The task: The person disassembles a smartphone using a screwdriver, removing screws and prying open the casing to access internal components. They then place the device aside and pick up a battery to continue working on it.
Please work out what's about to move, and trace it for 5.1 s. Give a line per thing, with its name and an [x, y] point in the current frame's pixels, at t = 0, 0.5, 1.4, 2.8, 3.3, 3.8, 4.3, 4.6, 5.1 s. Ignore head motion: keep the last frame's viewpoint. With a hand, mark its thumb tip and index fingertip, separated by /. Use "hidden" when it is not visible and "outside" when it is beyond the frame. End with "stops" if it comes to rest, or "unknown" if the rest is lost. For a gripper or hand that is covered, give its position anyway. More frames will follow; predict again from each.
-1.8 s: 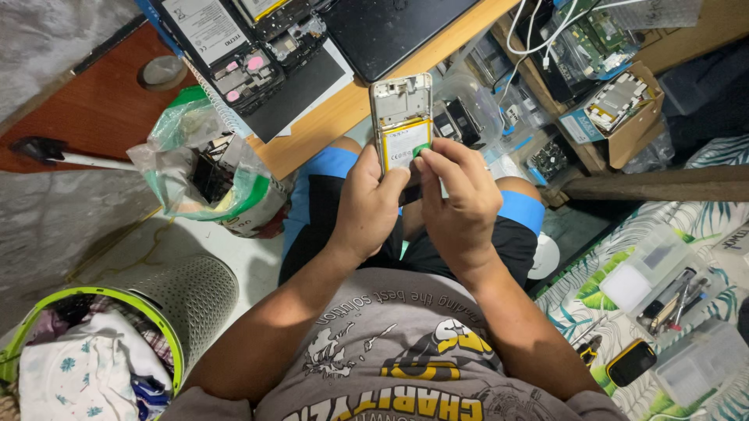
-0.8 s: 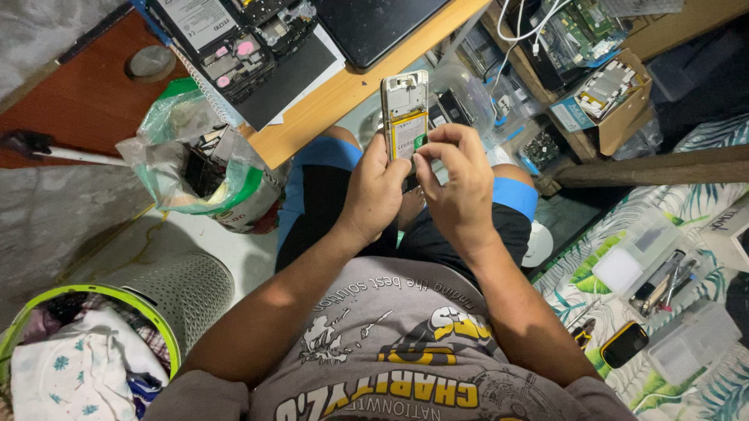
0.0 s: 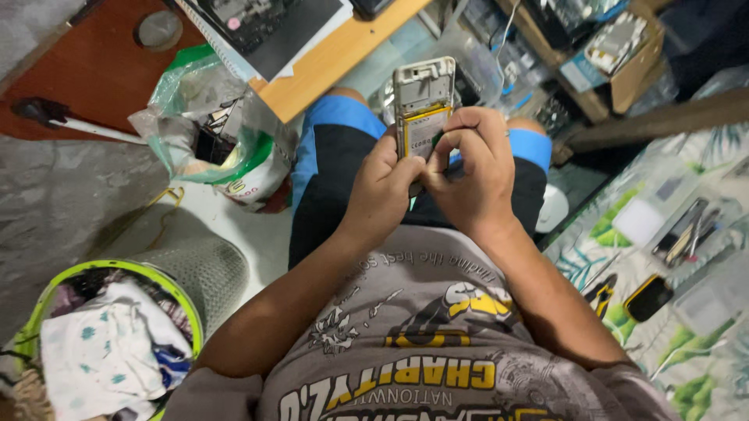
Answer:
opened silver smartphone frame: [425, 124] [415, 148] [410, 144] [385, 144] [403, 148] [386, 149] [391, 138] [391, 133] [402, 154]
white phone battery with yellow edges: [425, 137] [421, 166] [412, 163] [418, 155] [485, 123] [560, 114] [625, 48] [611, 36] [611, 36]
left hand: [417, 162]/[427, 139] [415, 177]/[421, 145] [416, 163]/[418, 145] [350, 131]/[395, 122] [365, 131]/[421, 128] [354, 132]/[405, 135] [357, 123]/[406, 122] [355, 118]/[410, 117] [366, 140]/[410, 140]
right hand: [437, 151]/[447, 149] [441, 170]/[451, 170] [447, 156]/[458, 159] [447, 152]/[454, 136] [508, 119]/[513, 106] [569, 121]/[569, 118] [613, 66]/[623, 64] [517, 114]/[517, 113] [416, 151]/[413, 126]

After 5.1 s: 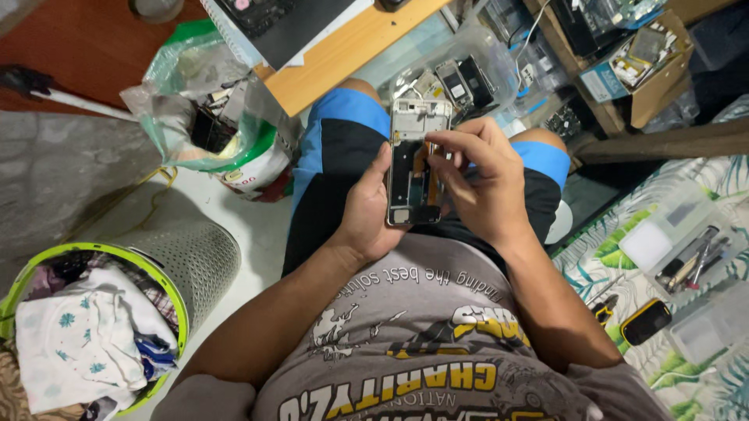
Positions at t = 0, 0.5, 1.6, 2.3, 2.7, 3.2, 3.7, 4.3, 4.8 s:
opened silver smartphone frame: [418, 163] [417, 164] [412, 151] [410, 145] [420, 151] [414, 166] [408, 180] [399, 187] [401, 188]
left hand: [381, 146]/[427, 148] [382, 150]/[429, 154] [373, 142]/[430, 137] [413, 166]/[406, 129] [424, 180]/[415, 144] [407, 174]/[374, 110] [411, 220]/[425, 184] [419, 230]/[425, 186] [422, 225]/[425, 182]
right hand: [434, 161]/[432, 136] [435, 157]/[441, 150] [409, 227]/[430, 187] [429, 210]/[462, 157] [429, 205]/[473, 150] [429, 218]/[466, 151] [424, 226]/[449, 155] [434, 226]/[449, 151] [435, 222]/[450, 150]

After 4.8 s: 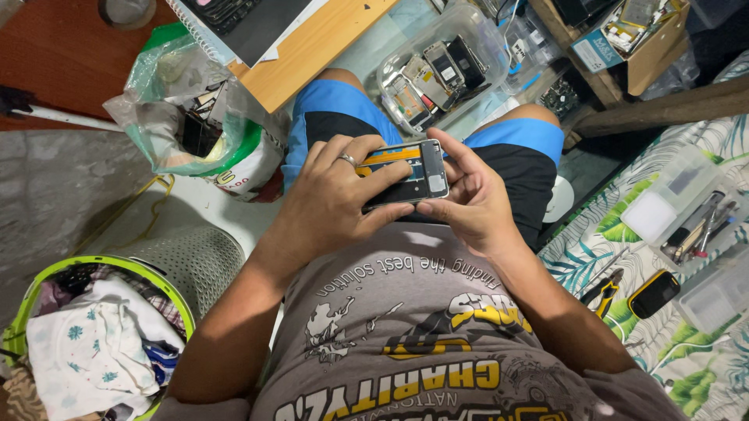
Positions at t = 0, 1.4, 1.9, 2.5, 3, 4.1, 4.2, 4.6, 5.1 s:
opened silver smartphone frame: [384, 177] [370, 187] [356, 156] [377, 147] [387, 167] [400, 204] [400, 203] stops
silver precision screwdriver with red cap: [706, 229] [706, 229] [706, 229] [696, 199] [685, 162] [481, 170] [481, 167] [464, 146] [466, 142]
left hand: [407, 213]/[406, 169] [366, 163]/[397, 155] [333, 128]/[377, 140] [355, 115]/[403, 124] [360, 134]/[406, 133] [388, 164]/[418, 128] stops
right hand: [422, 209]/[433, 133] [401, 175]/[393, 142] [589, 188]/[593, 181] [692, 228]/[694, 234] [696, 162]/[694, 166] [469, 171]/[490, 160] [470, 166]/[485, 156] [455, 152]/[465, 140] [448, 148]/[461, 126]

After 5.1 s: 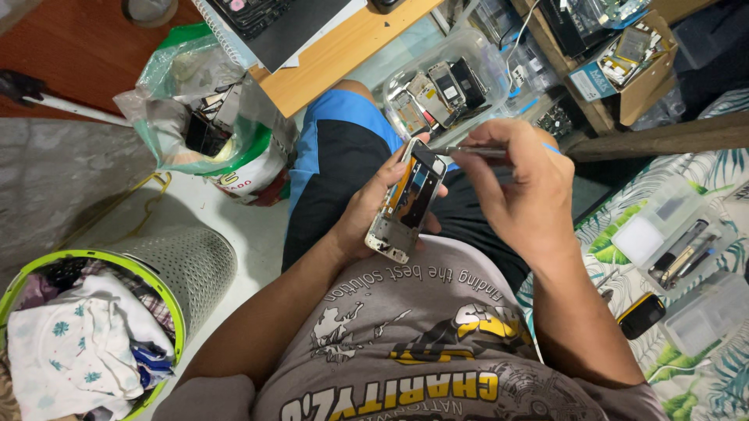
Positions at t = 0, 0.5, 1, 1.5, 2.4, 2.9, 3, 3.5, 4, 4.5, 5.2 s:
silver precision screwdriver with red cap: [477, 151] [470, 151] [461, 156] [456, 154] [479, 164] [468, 164] [462, 165] [454, 156] [445, 154] stops
left hand: [398, 164]/[424, 135] [397, 163]/[422, 132] [395, 163]/[420, 133] [397, 165]/[421, 133] [391, 158]/[417, 124] [396, 164]/[422, 128] [395, 164]/[420, 130] [390, 161]/[413, 127] [386, 160]/[411, 126] stops
right hand: [461, 154]/[476, 135] [452, 161]/[471, 135] [447, 161]/[464, 129] [442, 162]/[466, 118] [468, 169]/[505, 135] [463, 166]/[472, 147] [459, 168]/[461, 153] [452, 162]/[463, 137] [444, 157]/[452, 132] [442, 158]/[456, 131] [445, 158]/[455, 126]

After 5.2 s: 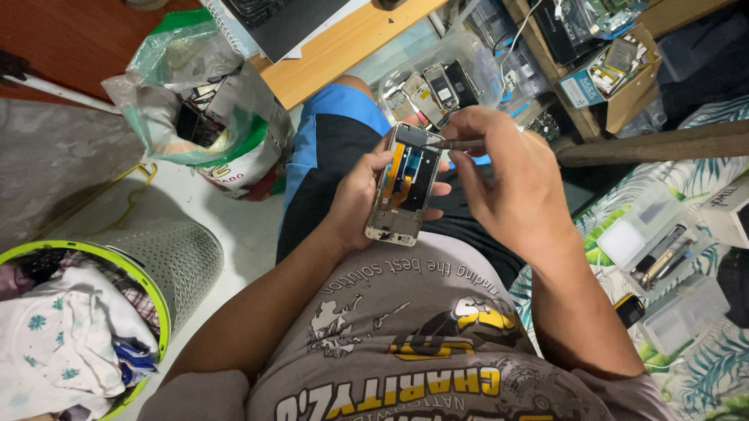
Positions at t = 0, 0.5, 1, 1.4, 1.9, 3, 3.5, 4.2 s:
silver precision screwdriver with red cap: [468, 145] [468, 146] [478, 147] [498, 143] [494, 139] [500, 140] [497, 149] [485, 160]
left hand: [388, 150]/[415, 118] [387, 153]/[413, 119] [385, 151]/[412, 117] [381, 149]/[411, 114] [380, 149]/[412, 116] [379, 149]/[412, 117] [382, 150]/[414, 118] [398, 151]/[429, 132]
right hand: [452, 154]/[464, 122] [449, 158]/[465, 121] [461, 153]/[483, 120] [480, 146]/[516, 125] [498, 135]/[509, 118] [495, 144]/[520, 121] [485, 153]/[517, 141] [468, 163]/[499, 157]

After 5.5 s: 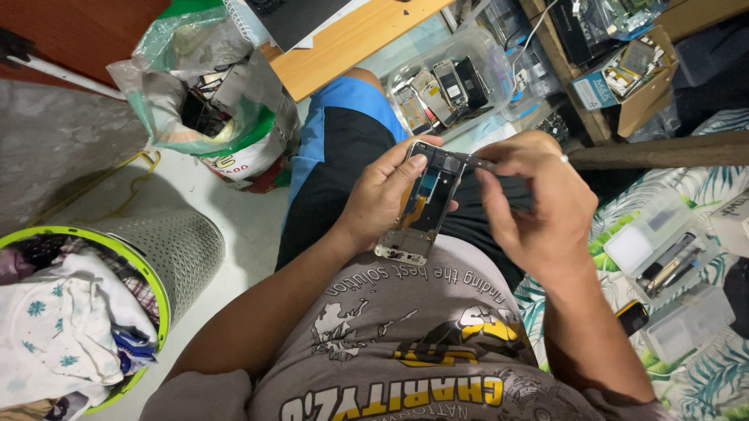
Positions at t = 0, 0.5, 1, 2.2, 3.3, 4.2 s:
silver precision screwdriver with red cap: [489, 165] [475, 152] [478, 150] [484, 152] [489, 155] [524, 161]
left hand: [421, 158]/[443, 142] [426, 161]/[446, 150] [425, 160]/[447, 149] [422, 160]/[445, 145] [427, 190]/[445, 143] [419, 158]/[436, 145]
right hand: [481, 168]/[504, 164] [464, 162]/[479, 141] [462, 162]/[478, 133] [465, 156]/[482, 131] [470, 165]/[496, 135] [501, 160]/[540, 148]

